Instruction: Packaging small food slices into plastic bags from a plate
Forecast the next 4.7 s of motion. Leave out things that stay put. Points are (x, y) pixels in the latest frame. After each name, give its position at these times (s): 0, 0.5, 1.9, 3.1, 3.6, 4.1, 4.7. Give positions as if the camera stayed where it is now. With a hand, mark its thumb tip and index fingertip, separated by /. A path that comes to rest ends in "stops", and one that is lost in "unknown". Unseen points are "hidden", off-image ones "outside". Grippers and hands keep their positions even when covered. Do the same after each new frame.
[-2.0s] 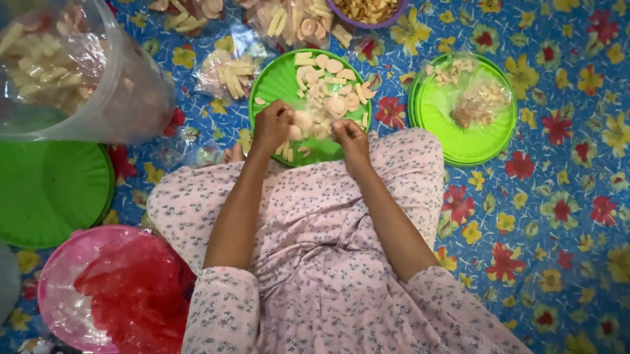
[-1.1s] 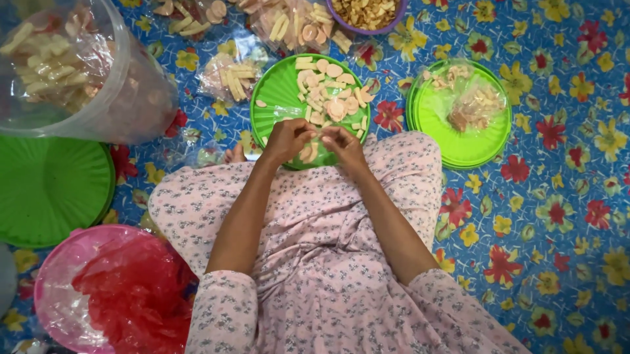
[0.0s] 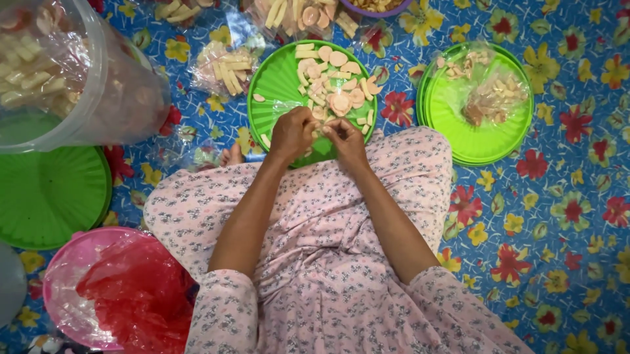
small clear bag of food slices: (282, 109) (282, 109) (282, 109) (282, 109) (282, 109) (287, 116) (308, 116)
left hand: (314, 127)/(310, 126) (315, 126)/(309, 124) (318, 138)/(313, 138) outside (255, 110)/(251, 102) (295, 126)/(274, 103) (308, 129)/(303, 116)
right hand: (321, 130)/(321, 128) (326, 130)/(328, 131) (317, 143)/(320, 142) (326, 129)/(324, 123) (329, 131)/(328, 125) (327, 132)/(326, 124) (326, 125)/(334, 108)

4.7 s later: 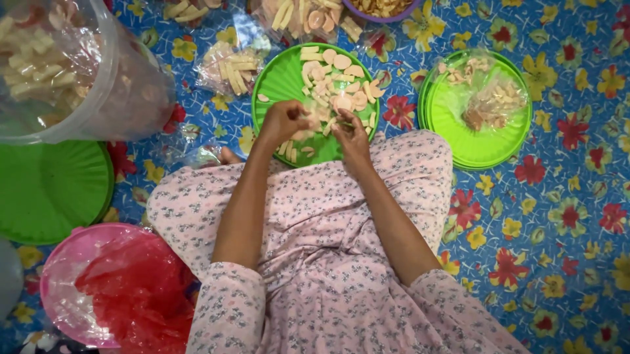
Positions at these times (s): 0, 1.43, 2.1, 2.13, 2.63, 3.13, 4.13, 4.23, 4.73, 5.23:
small clear bag of food slices: (311, 118) (323, 140) (322, 137) (321, 137) (225, 78) hidden hidden hidden hidden hidden
left hand: (311, 131)/(306, 118) (319, 130)/(316, 131) (319, 131)/(319, 128) (320, 132)/(321, 128) (216, 70)/(214, 68) (3, 78)/(1, 82) (231, 89)/(224, 74) (230, 87)/(223, 82) (237, 96)/(232, 86) (234, 90)/(223, 85)
right hand: (330, 127)/(338, 111) (325, 143)/(329, 142) (329, 135)/(334, 132) (327, 137)/(332, 130) (334, 133)/(335, 129) (334, 129)/(334, 124) (337, 125)/(338, 121) (337, 124)/(337, 118) (335, 132)/(336, 125) (334, 134)/(335, 128)

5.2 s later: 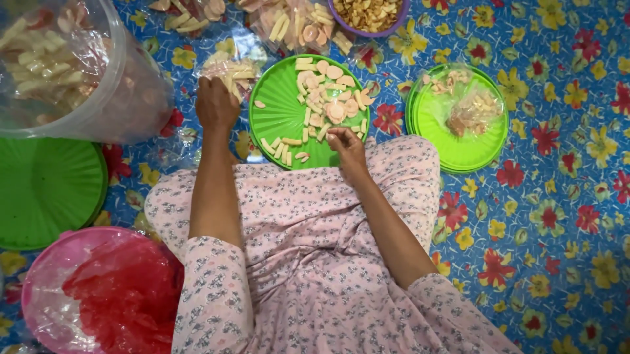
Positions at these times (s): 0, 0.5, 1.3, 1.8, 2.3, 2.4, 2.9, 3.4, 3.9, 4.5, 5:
small clear bag of yellow sticks and slices: (228, 78) (231, 79) (277, 86) (320, 140) (315, 146) (315, 149) (319, 145) (318, 139) (316, 143) (257, 110) (70, 64)
left hand: (231, 96)/(221, 91) (247, 95)/(225, 68) (278, 87)/(284, 82) (320, 148)/(323, 132) (316, 137)/(317, 132) (319, 140)/(319, 134) (317, 140)/(317, 138) (316, 131)/(315, 129) (315, 130)/(309, 130) (251, 96)/(250, 93) (75, 51)/(56, 39)
right hand: (328, 136)/(329, 130) (328, 133)/(328, 129) (330, 129)/(329, 124) (334, 136)/(334, 133) (325, 142)/(328, 134) (323, 142)/(325, 136) (319, 141)/(321, 138) (321, 130)/(323, 135) (326, 130)/(326, 134) (349, 127)/(343, 121) (346, 129)/(340, 124)

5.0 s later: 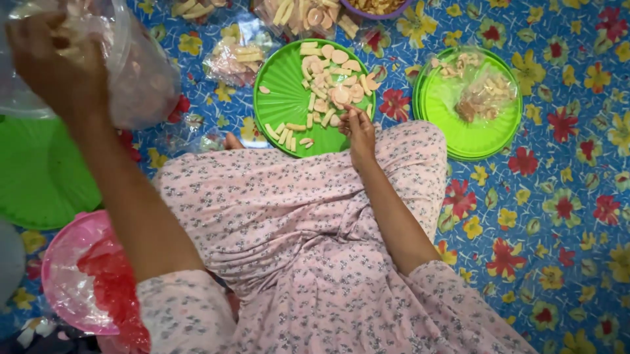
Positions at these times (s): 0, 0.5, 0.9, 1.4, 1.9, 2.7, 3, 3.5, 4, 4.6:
small clear bag of pink slices: (341, 93) (341, 93) (341, 93) (341, 93) (341, 93) (308, 89) (317, 133) (319, 137) (319, 133) (231, 43)
left hand: (80, 28)/(61, 14) (179, 107)/(170, 101) (175, 151)/(177, 145) (209, 139)/(197, 117) (313, 84)/(305, 78) (300, 92)/(299, 91) (315, 131)/(310, 131) (315, 131)/(314, 131) (316, 133)/(315, 125) (199, 46)/(201, 42)
right hand: (351, 111)/(345, 106) (313, 146)/(314, 150) (306, 152)/(307, 152) (309, 153)/(308, 149) (307, 145)/(307, 146) (324, 124)/(330, 108) (319, 131)/(319, 124) (321, 137)/(327, 136) (325, 130)/(329, 132) (323, 126)/(326, 115)

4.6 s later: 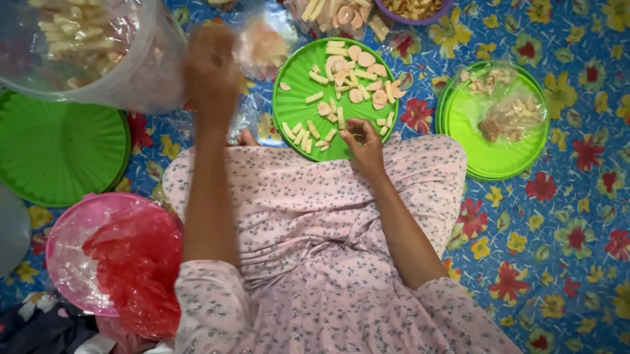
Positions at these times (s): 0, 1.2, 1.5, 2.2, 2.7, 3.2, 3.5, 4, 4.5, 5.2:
empty clear plastic bag: (239, 116) (241, 108) (234, 104) (332, 129) (338, 121) (339, 123) (341, 126) (340, 131) (341, 131) (347, 127)
left hand: (227, 44)/(231, 40) (235, 110)/(226, 99) (221, 75)/(219, 74) (318, 117)/(322, 103) (337, 121)/(337, 116) (337, 130)/(333, 129) (344, 133)/(341, 128) (338, 136)/(335, 136) (335, 137)/(334, 136) (349, 136)/(345, 131)
right hand: (342, 133)/(346, 123) (325, 160)/(325, 151) (330, 153)/(329, 144) (348, 129)/(349, 128) (344, 124)/(345, 122) (336, 133)/(339, 132) (340, 133)/(343, 132) (335, 141)/(340, 141) (341, 141)/(342, 140) (343, 136)/(343, 133)

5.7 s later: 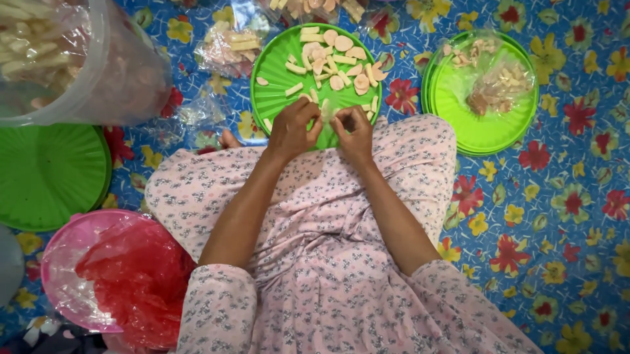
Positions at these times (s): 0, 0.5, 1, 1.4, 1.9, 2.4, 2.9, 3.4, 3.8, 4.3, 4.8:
empty clear plastic bag: (327, 118) (323, 112) (317, 118) (271, 84) (261, 71) (266, 67) (270, 71) (281, 79) (293, 91) (299, 102) (303, 105)
pile of loose pink slices and yellow sticks: (332, 66) (332, 66) (332, 66) (332, 66) (328, 69) (329, 76) stops
left hand: (320, 119)/(315, 121) (318, 121)/(315, 114) (316, 130)/(314, 110) (265, 88)/(261, 83) (255, 77)/(249, 73) (261, 72)/(256, 65) (265, 76)/(260, 68) (277, 81)/(273, 74) (289, 93)/(286, 85) (292, 105)/(292, 94) (295, 107)/(295, 96)
right hand: (330, 119)/(335, 119) (330, 121)/(322, 123) (326, 122)/(319, 123) (291, 144)/(274, 132) (306, 128)/(288, 106) (357, 133)/(354, 96) (361, 81)/(364, 68) (358, 92)/(361, 85) (357, 102)/(359, 95) (356, 95)/(348, 79) (351, 101)/(354, 81)

